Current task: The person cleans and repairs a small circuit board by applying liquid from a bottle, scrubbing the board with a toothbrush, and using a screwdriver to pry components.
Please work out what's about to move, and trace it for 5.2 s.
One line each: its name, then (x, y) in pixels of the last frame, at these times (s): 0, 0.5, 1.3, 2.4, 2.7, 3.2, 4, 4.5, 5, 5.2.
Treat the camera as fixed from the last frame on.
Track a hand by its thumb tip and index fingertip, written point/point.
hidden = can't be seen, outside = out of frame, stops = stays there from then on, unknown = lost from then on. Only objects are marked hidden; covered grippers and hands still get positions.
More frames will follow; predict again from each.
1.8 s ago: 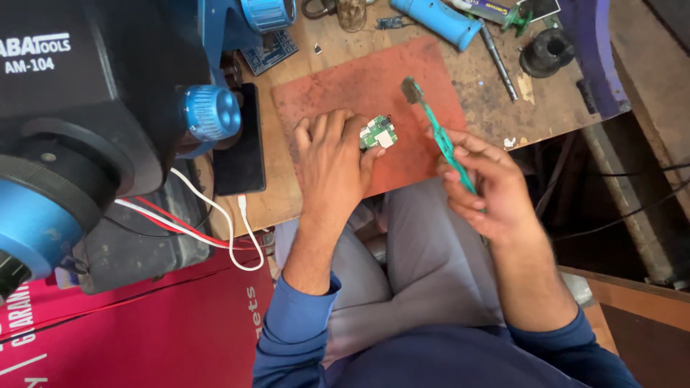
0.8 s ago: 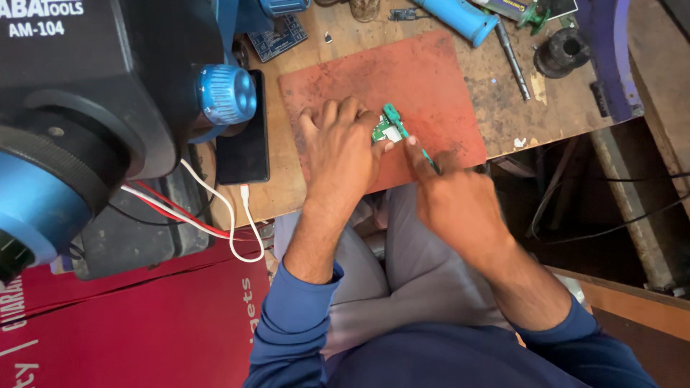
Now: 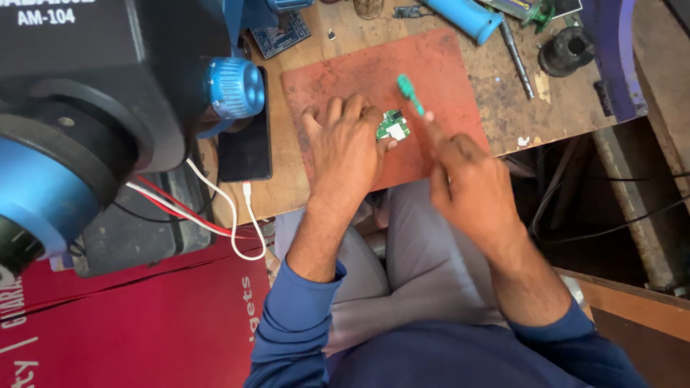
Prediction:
green toothbrush: (429, 121) (415, 148) (414, 122) (417, 146) (432, 145) (416, 151) (419, 141) (421, 142) (419, 147) (424, 155)
right hand: (437, 168)/(426, 120) (425, 186)/(410, 140) (430, 160)/(415, 117) (433, 188)/(417, 142) (441, 186)/(430, 140) (426, 192)/(412, 143) (432, 176)/(417, 133) (434, 185)/(420, 141) (434, 187)/(419, 143) (432, 193)/(416, 145)

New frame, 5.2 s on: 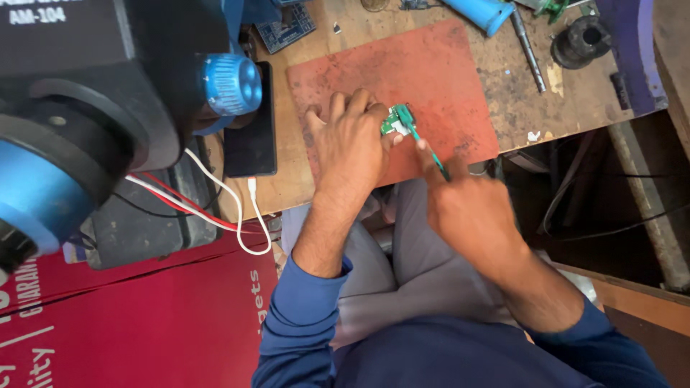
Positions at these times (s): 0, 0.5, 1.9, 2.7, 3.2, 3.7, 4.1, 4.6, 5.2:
green toothbrush: (428, 151) (433, 144) (423, 146) (423, 147) (422, 144) (417, 147) (422, 139) (420, 116) (432, 170)
right hand: (436, 189)/(420, 141) (440, 190)/(430, 144) (435, 185)/(420, 141) (434, 183)/(417, 137) (432, 187)/(421, 144) (430, 191)/(414, 142) (434, 177)/(419, 130) (437, 157)/(423, 115) (446, 204)/(430, 159)

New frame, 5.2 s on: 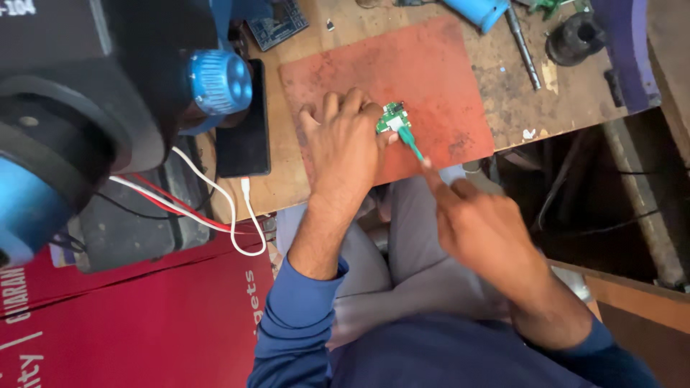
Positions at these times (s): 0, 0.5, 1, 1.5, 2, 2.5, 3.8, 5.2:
green toothbrush: (429, 168) (466, 138) (487, 130) (478, 134) (487, 137) (493, 135) (462, 111) (453, 145)
small green circuit board with attached display: (392, 119) (397, 116) (424, 152) (435, 163) (441, 165) (428, 179) (401, 135) (403, 161)
left hand: (393, 134)/(378, 112) (398, 132)/(381, 103) (403, 147)/(400, 157) (412, 166)/(411, 174) (424, 166)/(417, 175) (427, 170)/(424, 158) (348, 103)/(358, 86) (366, 181)/(352, 162)
right hand: (444, 203)/(427, 157) (472, 162)/(460, 147) (464, 165)/(456, 171) (461, 177)/(449, 174) (465, 173)/(457, 170) (451, 172)/(449, 170) (417, 145)/(421, 126) (420, 175)/(422, 154)

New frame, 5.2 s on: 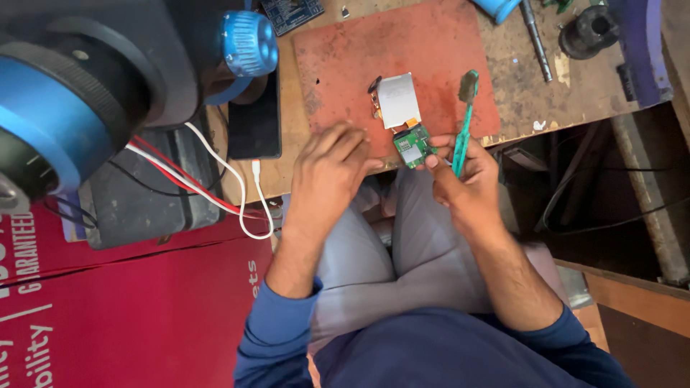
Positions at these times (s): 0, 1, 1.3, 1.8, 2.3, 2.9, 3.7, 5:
green toothbrush: (464, 131) (450, 157) (453, 151) (449, 158) (490, 87) (438, 188) (496, 140) (458, 171)
small green circuit board with attached display: (413, 147) (406, 160) (406, 155) (403, 157) (405, 155) stops
left hand: (377, 163)/(364, 144) (391, 176)/(384, 156) (400, 181)/(385, 155) (399, 179)/(387, 152) (403, 181)/(390, 149) (403, 176)/(389, 153) (403, 175)/(388, 146) (407, 175)/(388, 155)
right hand: (430, 161)/(432, 140) (415, 175)/(419, 157) (421, 173)/(424, 152) (427, 180)/(432, 159) (495, 127)/(501, 90) (455, 215)/(441, 188) (500, 163)/(503, 137) (478, 204)/(462, 174)

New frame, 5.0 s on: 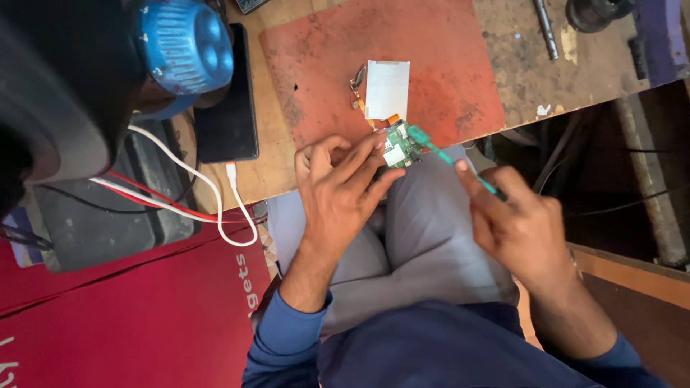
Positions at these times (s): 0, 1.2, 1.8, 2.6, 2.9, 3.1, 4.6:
green toothbrush: (458, 165) (443, 188) (450, 195) (451, 174) (454, 174) (447, 169) (440, 192)
right hand: (480, 201)/(463, 169) (469, 216)/(450, 187) (472, 226)/(452, 189) (471, 210)/(451, 176) (471, 210)/(453, 173) (468, 209)/(451, 169) (458, 224)/(439, 186)

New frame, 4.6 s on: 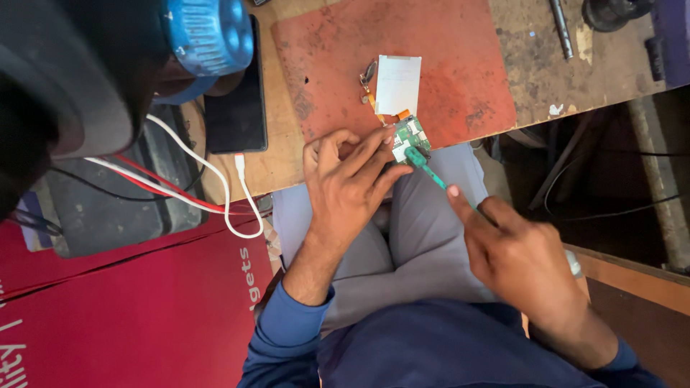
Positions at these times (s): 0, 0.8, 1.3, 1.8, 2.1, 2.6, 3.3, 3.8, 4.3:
green toothbrush: (450, 191) (450, 187) (436, 194) (463, 195) (466, 186) (465, 179) (446, 114) (466, 167) (451, 164)
right hand: (466, 223)/(448, 184) (472, 227)/(452, 186) (461, 229)/(443, 190) (477, 231)/(465, 194) (478, 220)/(469, 182) (477, 209)/(460, 169) (456, 152)/(447, 109) (480, 196)/(463, 158) (479, 203)/(458, 167)

